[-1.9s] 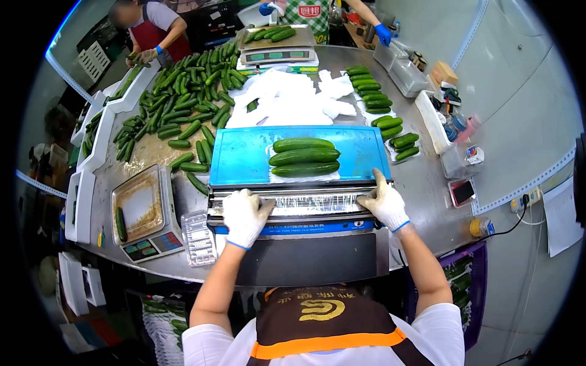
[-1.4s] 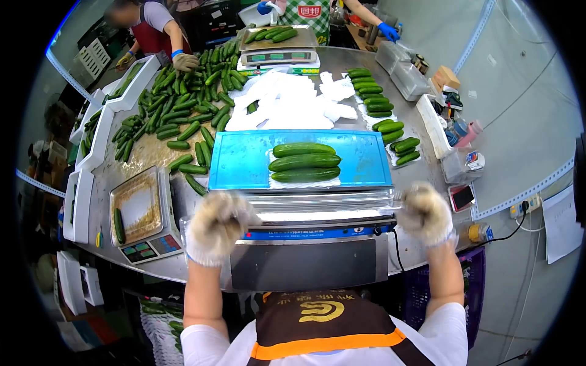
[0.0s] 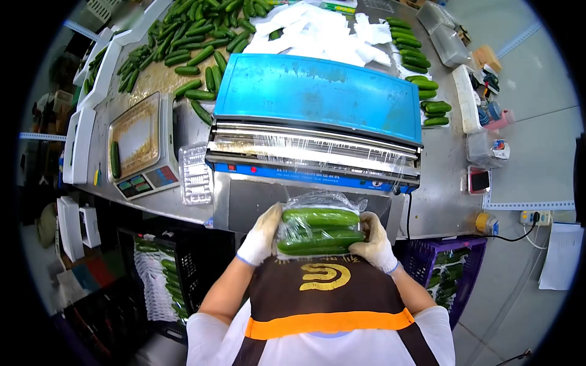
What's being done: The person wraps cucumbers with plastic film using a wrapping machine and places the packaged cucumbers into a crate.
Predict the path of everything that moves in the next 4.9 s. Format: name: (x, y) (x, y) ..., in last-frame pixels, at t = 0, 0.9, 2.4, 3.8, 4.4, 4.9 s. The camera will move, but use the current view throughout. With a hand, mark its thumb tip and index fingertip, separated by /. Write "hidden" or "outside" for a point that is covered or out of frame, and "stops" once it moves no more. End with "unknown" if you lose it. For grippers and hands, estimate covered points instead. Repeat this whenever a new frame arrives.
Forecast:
tray of cucumbers: (320, 231) (329, 251) (148, 263) hidden hidden hidden
tray of cucumbers: (436, 113) (436, 113) (436, 113) (436, 113) (432, 136) (435, 199)
clear plastic film: (320, 199) (324, 232) hidden hidden hidden hidden
left hand: (277, 209)/(283, 204) (286, 228)/(311, 224) (146, 259)/(150, 270) (298, 186)/(282, 156) (404, 199)/(410, 186) (433, 208)/(421, 185)
right hand: (349, 240)/(358, 217) (360, 225)/(343, 219) (207, 262)/(204, 253) (448, 138)/(454, 118) (438, 148)/(438, 131) (439, 203)/(445, 189)

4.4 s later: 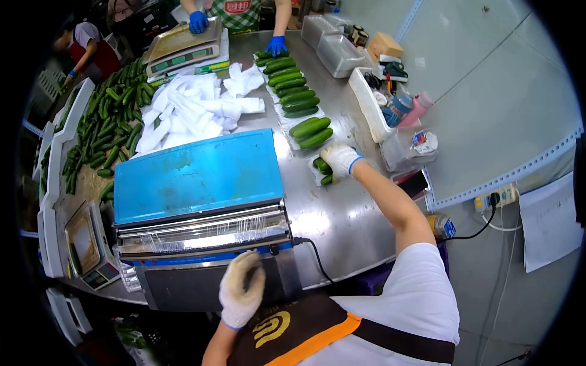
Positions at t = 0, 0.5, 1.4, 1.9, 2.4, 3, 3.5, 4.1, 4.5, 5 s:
tray of cucumbers: (324, 169) (345, 236) (311, 202) (171, 187) (163, 192) (163, 192) (170, 188) (161, 193) stops
green cucumber: hidden hidden (309, 190) (166, 178) (187, 142) (197, 167) (190, 191) (172, 210) (159, 207) (167, 205)
green cucumber: hidden hidden (312, 219) (172, 202) (168, 203) (159, 180) (147, 189) (147, 189) (147, 189) (159, 189)
left hand: (258, 271)/(256, 258) (343, 248)/(325, 226) (281, 200)/(271, 178) (136, 182)/(138, 172) (158, 216)/(145, 205) (152, 189)/(144, 174) (167, 208)/(167, 207) (168, 227)/(166, 226) (151, 225)/(141, 211) (150, 207)/(141, 186)
right hand: (335, 180)/(329, 161) (351, 239)/(355, 220) (343, 175)/(347, 167) (174, 162)/(195, 145) (173, 169)/(183, 159) (199, 173)/(209, 174) (202, 184)/(204, 195) (183, 224)/(181, 195) (185, 193)/(185, 173) (175, 192)/(182, 171)

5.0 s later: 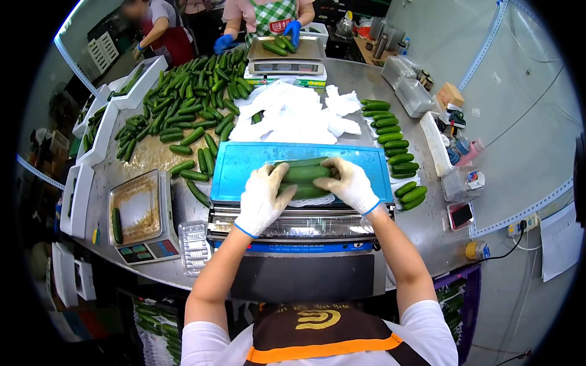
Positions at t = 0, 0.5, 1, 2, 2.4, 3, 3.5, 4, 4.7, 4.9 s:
tray of cucumbers: (304, 178) (302, 179) (300, 182) (302, 178) (305, 179) (299, 180) (299, 180) (299, 180) (307, 238) (309, 285)
clear plastic film: hidden hidden hidden (304, 220) (304, 220) (311, 222) (312, 263) (298, 174) (307, 218) (309, 259)
left hand: (292, 187)/(285, 165) (282, 171)/(273, 155) (282, 152)/(276, 136) (278, 159)/(278, 153) (284, 164)/(279, 154) (268, 219)/(252, 222) (206, 258)/(210, 274) (262, 153)/(258, 156) (280, 247)/(263, 220) (273, 277)/(271, 264)
right hand: (319, 180)/(325, 164) (328, 155)/(329, 151) (311, 150)/(313, 134) (316, 153)/(315, 145) (319, 159)/(320, 151) (360, 220)/(384, 191) (385, 262)/(368, 255) (331, 150)/(333, 152) (336, 241)/(347, 228) (337, 290)/(345, 270)

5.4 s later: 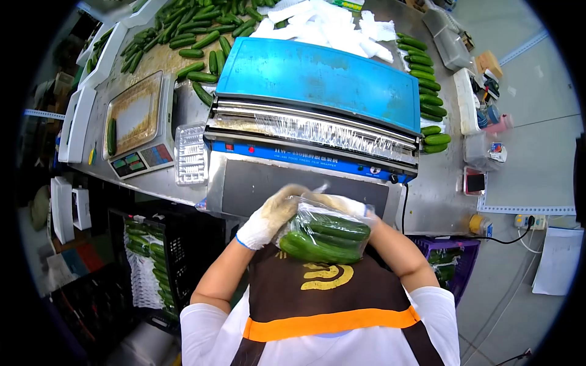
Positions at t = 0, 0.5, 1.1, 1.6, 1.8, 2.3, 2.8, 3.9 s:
tray of cucumbers: (325, 235) (329, 235) (202, 242) (138, 290) (141, 301) (145, 301) (150, 301) hidden
left hand: (296, 198)/(304, 189) (280, 210)/(311, 204) (198, 272)/(199, 227) (140, 289)/(139, 295) (144, 296)/(139, 309) (149, 295)/(139, 295) (154, 295)/(143, 297) (138, 263)/(126, 262)
right hand: (320, 201)/(306, 203) (364, 205)/(340, 202) (237, 254)/(226, 221) (196, 272)/(192, 267) (195, 269)/(192, 265) (170, 276)/(156, 270) (174, 268)/(171, 267) (180, 276)/(170, 265)

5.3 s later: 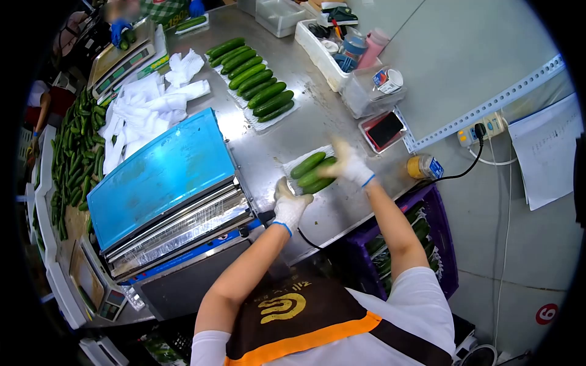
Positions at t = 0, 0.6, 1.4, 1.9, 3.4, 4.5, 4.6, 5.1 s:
tray of cucumbers: (313, 172) (329, 176) (122, 216) (119, 219) stops
green cucumber: hidden (329, 174) (124, 209) (115, 173) (130, 205) (133, 184) (132, 185) (155, 136)
dark green cucumber: hidden hidden hidden (95, 245) (95, 245) (95, 245) (95, 245) (111, 209)
left hand: (310, 196)/(281, 176) (324, 199)/(297, 166) (122, 240)/(104, 208) (110, 243)/(102, 225) (135, 243)/(134, 243) (128, 239)/(118, 225) (127, 239)/(117, 224) (124, 232)/(117, 217)
right hand: (321, 170)/(324, 139) (340, 153)/(341, 152) (125, 194)/(140, 170) (115, 191)/(121, 174) (139, 225)/(135, 195) (142, 205)/(142, 176) (143, 204)/(142, 176) (159, 170)/(161, 148)

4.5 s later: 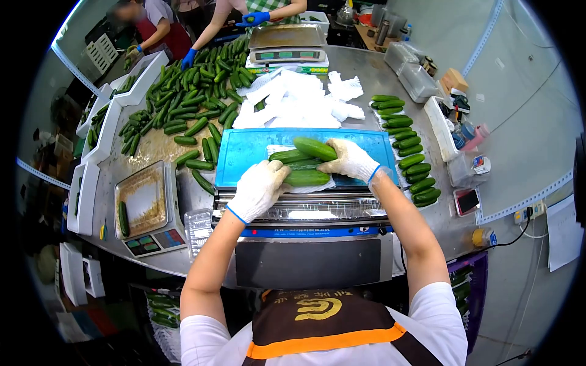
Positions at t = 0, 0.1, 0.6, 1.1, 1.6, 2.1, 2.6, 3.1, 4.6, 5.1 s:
tray of cucumbers: (300, 169) (301, 168) (302, 167) (302, 167) (302, 167) (302, 167) (302, 167) (302, 167) (307, 163) (320, 158)
green cucumber: (316, 149) (317, 150) (377, 128) (316, 138) (300, 148) (324, 132) (330, 135) (315, 116) (308, 148) (319, 144)
dark green cucumber: (304, 166) (304, 166) (345, 152) (294, 152) (288, 154) (303, 151) (303, 149) (272, 128) (307, 158) (320, 152)
left hand: (286, 189)/(287, 171) (286, 189)/(287, 170) (284, 181)/(288, 165) (283, 188)/(289, 173) (287, 184)/(287, 170) (289, 158)/(281, 145) (296, 153)/(283, 146) (255, 137)/(259, 142) (290, 144)/(286, 139) (301, 138)/(297, 133)
right hand: (320, 170)/(325, 149) (322, 170)/(328, 148) (368, 153)/(371, 139) (318, 156)/(328, 136) (305, 159)/(309, 136) (324, 142)/(330, 132) (329, 146)/(333, 136) (316, 124)/(316, 119) (325, 146)/(329, 139) (337, 138)/(338, 132)

